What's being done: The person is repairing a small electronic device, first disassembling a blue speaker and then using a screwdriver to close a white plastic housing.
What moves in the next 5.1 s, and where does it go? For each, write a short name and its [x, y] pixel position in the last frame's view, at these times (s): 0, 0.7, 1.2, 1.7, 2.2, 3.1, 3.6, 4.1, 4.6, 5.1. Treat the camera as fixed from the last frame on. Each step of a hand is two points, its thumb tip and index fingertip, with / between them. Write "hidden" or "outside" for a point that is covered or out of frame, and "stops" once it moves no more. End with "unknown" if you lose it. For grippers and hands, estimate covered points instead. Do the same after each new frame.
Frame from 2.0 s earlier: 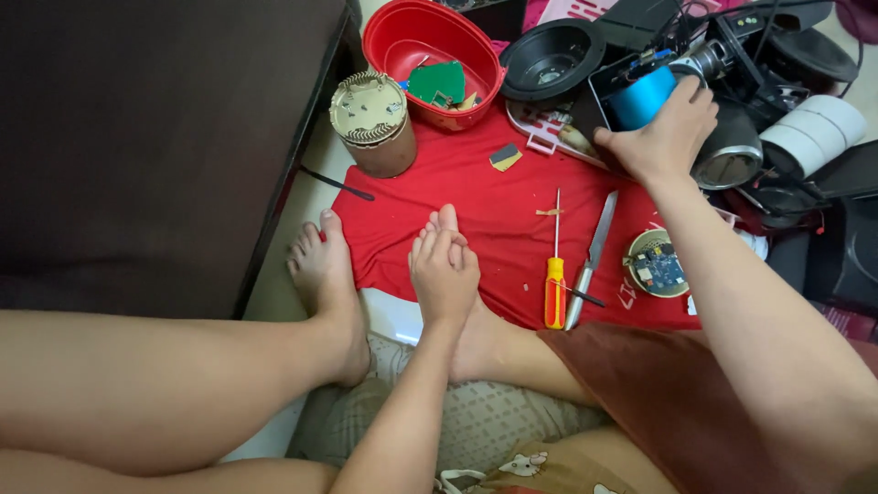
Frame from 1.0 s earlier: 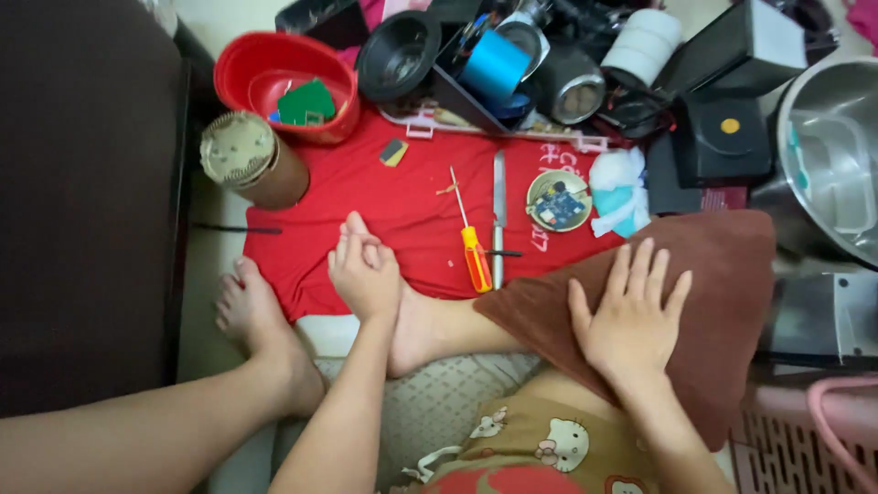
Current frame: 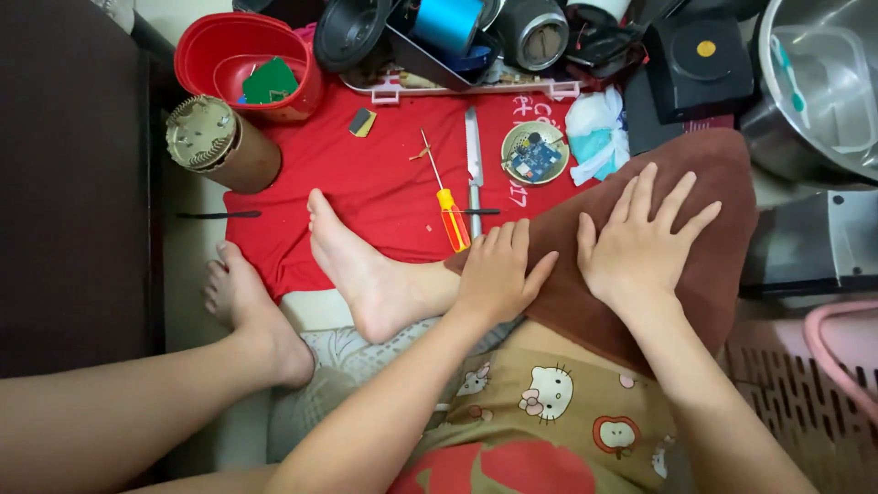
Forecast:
silver-white box speaker housing: [700, 5] [700, 5] [700, 5] outside outside outside [357, 166] [325, 176] [337, 188] [339, 198]
left hand: [552, 255]/[523, 225] [536, 245]/[530, 220] [528, 238]/[520, 224] [482, 180]/[478, 186] [452, 128]/[451, 133] [342, 82]/[383, 107] [385, 161]/[372, 155] [358, 207]/[307, 149] [368, 220]/[324, 168] [356, 230]/[329, 177]
right hand: [588, 219]/[643, 178] [582, 228]/[640, 188] [582, 227]/[614, 192] outside outside [491, 104]/outside [467, 165]/[486, 40] [445, 250]/[446, 242] [442, 227]/[463, 219] [430, 217]/[436, 179]

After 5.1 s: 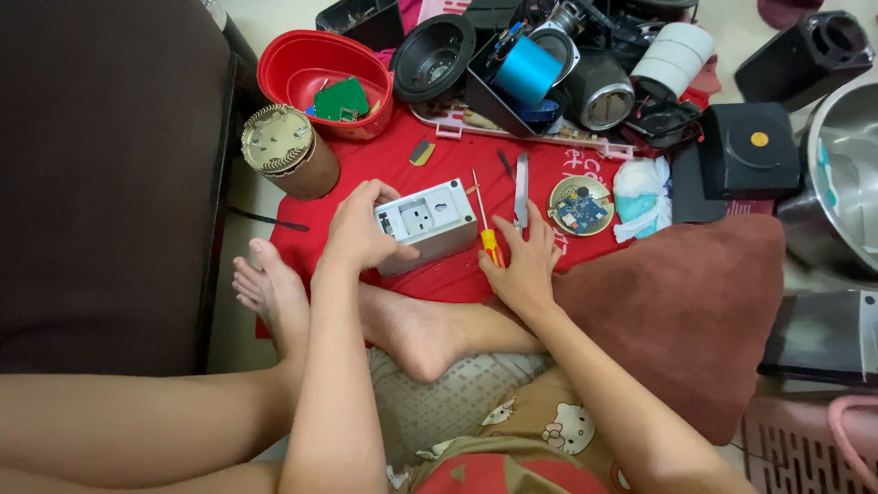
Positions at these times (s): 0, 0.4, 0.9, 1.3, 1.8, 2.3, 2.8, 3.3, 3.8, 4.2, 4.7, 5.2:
silver-white box speaker housing: [427, 228] [418, 223] [416, 225] [415, 224] [413, 221] [419, 223] [418, 227] [418, 229] [411, 234] [393, 223] [407, 214] [404, 217]
yellow and red screwdriver: [488, 240] [484, 233] [528, 181] [515, 139] [394, 86] [385, 122] hidden [387, 220] [306, 260] [350, 168] hidden hidden
left hand: [414, 256]/[397, 205] [469, 246]/[438, 188] [463, 245]/[437, 191] [463, 243]/[436, 189] [462, 241]/[439, 189] [468, 243]/[442, 189] [472, 248]/[441, 188] [475, 250]/[441, 190] [516, 228]/[497, 196] [486, 202]/[471, 202] [485, 199]/[470, 187] [481, 200]/[469, 177]
right hand: [483, 254]/[493, 220] [488, 263]/[504, 252] [547, 222]/[568, 208] [551, 173]/[571, 184] [468, 199]/[484, 193] [469, 195]/[482, 186] [482, 219]/[472, 205] [462, 205]/[489, 174] [471, 223]/[485, 197] [469, 197]/[497, 178] [458, 199]/[480, 175] [484, 200]/[465, 180]

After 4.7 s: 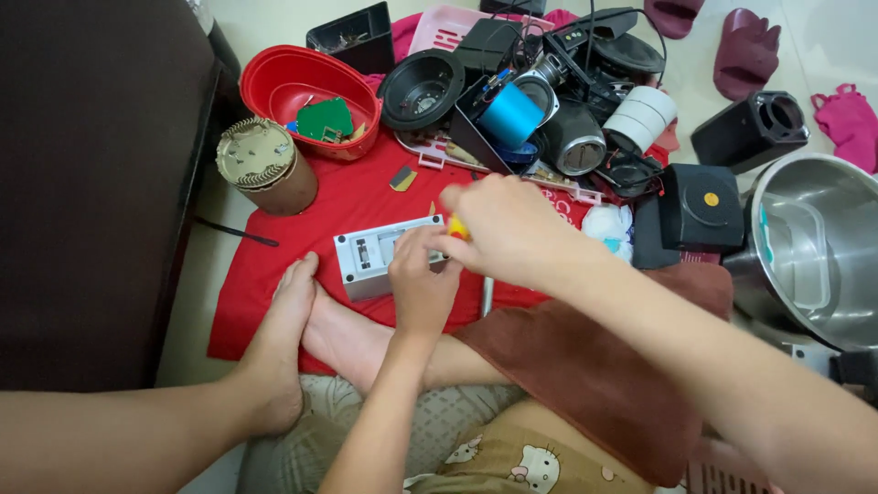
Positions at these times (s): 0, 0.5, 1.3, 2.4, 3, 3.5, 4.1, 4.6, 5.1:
yellow and red screwdriver: [457, 229] [451, 236] [446, 241] [449, 244] [452, 248] [451, 238] [450, 240] [447, 242] [449, 229]
left hand: [463, 242]/[450, 230] [459, 243]/[450, 221] [454, 249]/[447, 237] [468, 245]/[454, 236] [467, 257]/[454, 241] [460, 259]/[457, 234] [450, 262]/[448, 239] [453, 254]/[449, 241] [461, 257]/[456, 236]
right hand: [440, 245]/[462, 222] [465, 248]/[447, 226] [442, 262]/[451, 236] [491, 246]/[448, 230] [448, 252]/[434, 229] [456, 248]/[458, 227] [468, 241]/[451, 228] [459, 251]/[441, 238] [448, 234]/[451, 213]

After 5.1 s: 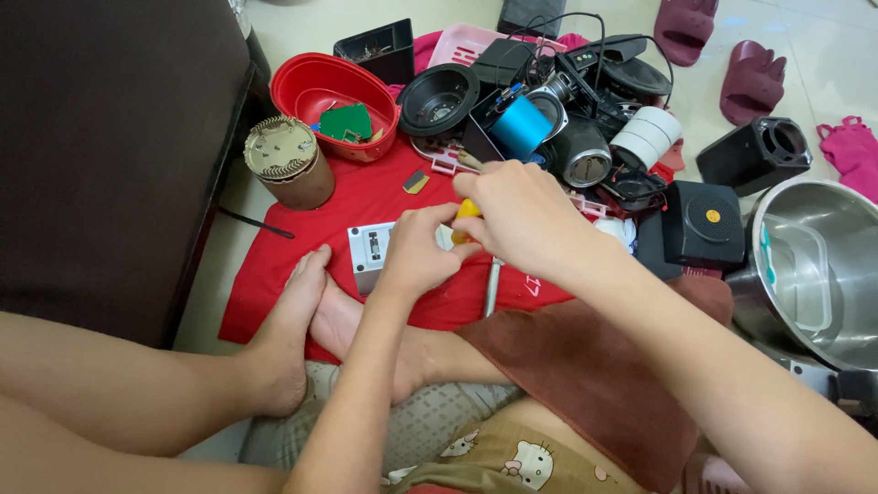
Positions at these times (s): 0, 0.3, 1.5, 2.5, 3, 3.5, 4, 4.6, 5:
yellow and red screwdriver: [465, 220] [472, 209] [463, 219] [464, 214] [508, 174] [494, 163] [440, 172] [449, 171] [451, 176]
left hand: [473, 251]/[469, 230] [474, 246]/[466, 232] [478, 246]/[465, 232] [466, 238]/[454, 232] [417, 273]/[394, 218] [419, 281]/[398, 224] [397, 265]/[386, 235] [281, 234]/[279, 219] [255, 237]/[264, 216]
right hand: [464, 223]/[467, 205] [449, 225]/[474, 200] [454, 219]/[470, 205] [448, 230]/[460, 204] [494, 163]/[515, 165] [485, 145]/[503, 150] [432, 184]/[447, 172] [435, 176]/[456, 174] [437, 174]/[461, 186]

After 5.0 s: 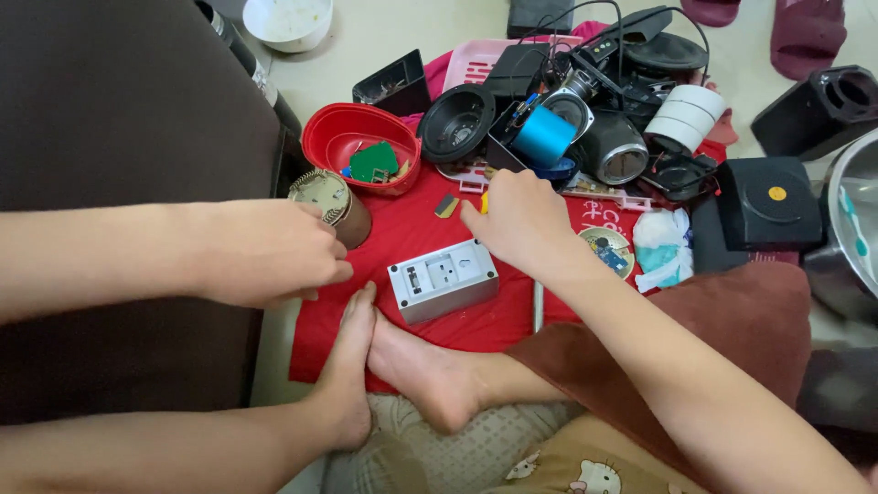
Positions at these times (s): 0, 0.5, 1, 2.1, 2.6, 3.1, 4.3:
yellow and red screwdriver: [484, 203] [474, 215] [471, 214] [479, 204] [486, 218] [476, 217] [480, 228]
left hand: [309, 294]/[314, 273] [392, 227]/[399, 210] [473, 239]/[470, 228] [378, 222]/[376, 207] [448, 219]/[456, 190] [476, 240]/[477, 226] [495, 241]/[488, 237]
right hand: [471, 204]/[496, 210] [471, 232]/[470, 204] [461, 238]/[462, 222] [470, 217]/[482, 193] [489, 232]/[479, 221] [456, 209]/[469, 205] [500, 231]/[481, 226]

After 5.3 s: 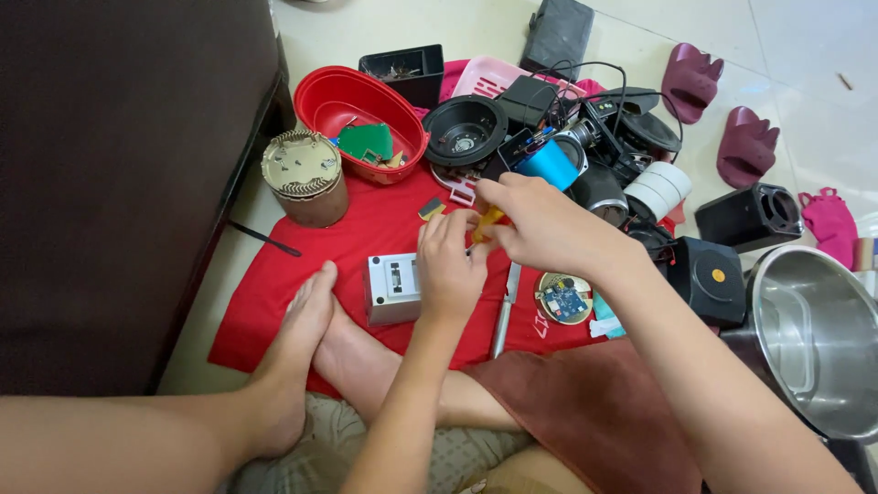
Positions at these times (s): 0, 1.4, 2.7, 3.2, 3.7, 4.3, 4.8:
left hand: [487, 242]/[481, 223] [472, 227]/[470, 236] [501, 247]/[490, 226] [502, 240]/[483, 237] [494, 251]/[493, 223] [489, 245]/[486, 225] [495, 242]/[478, 240]
right hand: [488, 229]/[486, 212] [473, 226]/[500, 217] [478, 251]/[492, 224] [476, 199]/[516, 221] [466, 227]/[488, 215] [475, 235]/[498, 224] [469, 230]/[502, 217]

